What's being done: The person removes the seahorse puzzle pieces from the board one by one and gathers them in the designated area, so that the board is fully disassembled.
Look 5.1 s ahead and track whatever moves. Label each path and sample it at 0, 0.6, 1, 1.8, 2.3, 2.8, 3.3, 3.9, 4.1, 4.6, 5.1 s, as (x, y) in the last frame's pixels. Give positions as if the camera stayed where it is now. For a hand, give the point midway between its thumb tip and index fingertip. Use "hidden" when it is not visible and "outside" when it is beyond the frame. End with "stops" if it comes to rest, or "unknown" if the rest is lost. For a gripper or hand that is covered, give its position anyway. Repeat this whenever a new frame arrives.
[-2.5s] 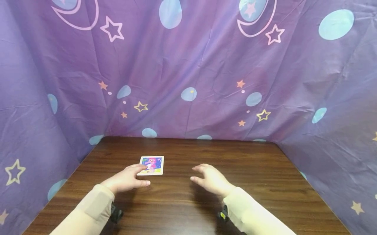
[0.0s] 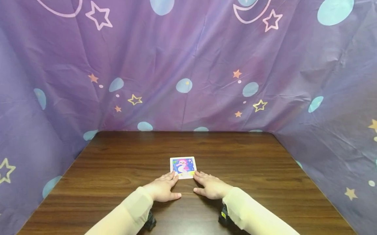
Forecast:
white square seahorse puzzle board: (183, 168) (190, 173) (190, 177) stops
left hand: (185, 184) (191, 191) (191, 196) (191, 196) (193, 194) (194, 187) stops
right hand: (199, 180) (206, 187) (207, 191) (206, 181) (205, 181) (205, 181) (206, 181) (191, 170) (188, 170) stops

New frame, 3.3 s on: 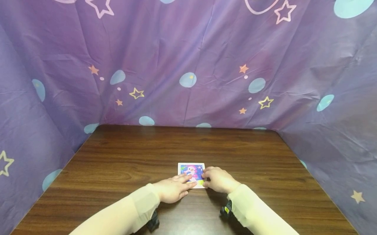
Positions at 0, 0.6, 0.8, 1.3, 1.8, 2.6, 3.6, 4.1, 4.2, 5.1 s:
right hand: (208, 179) (193, 167) (190, 167) stops

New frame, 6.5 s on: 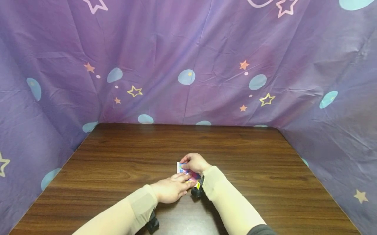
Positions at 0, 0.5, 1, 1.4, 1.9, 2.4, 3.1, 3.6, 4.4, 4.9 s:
blue and green puzzle piece: (183, 167) (183, 167) (183, 167) (183, 167) (183, 167) (182, 166) (182, 166) (183, 164) (198, 155) (216, 154)
right hand: (187, 164) (187, 165) (186, 165) (187, 164) (187, 165) (187, 164) (187, 163) (189, 160) (204, 153) (222, 151)

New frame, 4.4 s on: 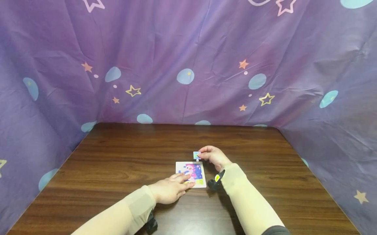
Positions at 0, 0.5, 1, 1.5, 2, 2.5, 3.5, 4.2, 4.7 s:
blue and green puzzle piece: (197, 155) (215, 154) (218, 155) stops
right hand: (203, 153) (221, 151) (225, 151) (225, 150) (213, 148) (197, 159) (194, 165) stops

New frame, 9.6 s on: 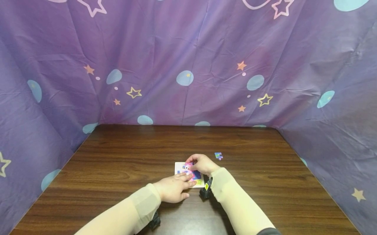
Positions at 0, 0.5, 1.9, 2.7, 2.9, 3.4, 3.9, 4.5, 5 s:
pink seahorse head puzzle piece: (188, 166) (188, 166) (188, 165) (194, 160) (201, 158) (219, 155) (229, 155) stops
right hand: (194, 166) (194, 165) (194, 164) (199, 159) (205, 156) (223, 153) (233, 154) (234, 153) (232, 150)

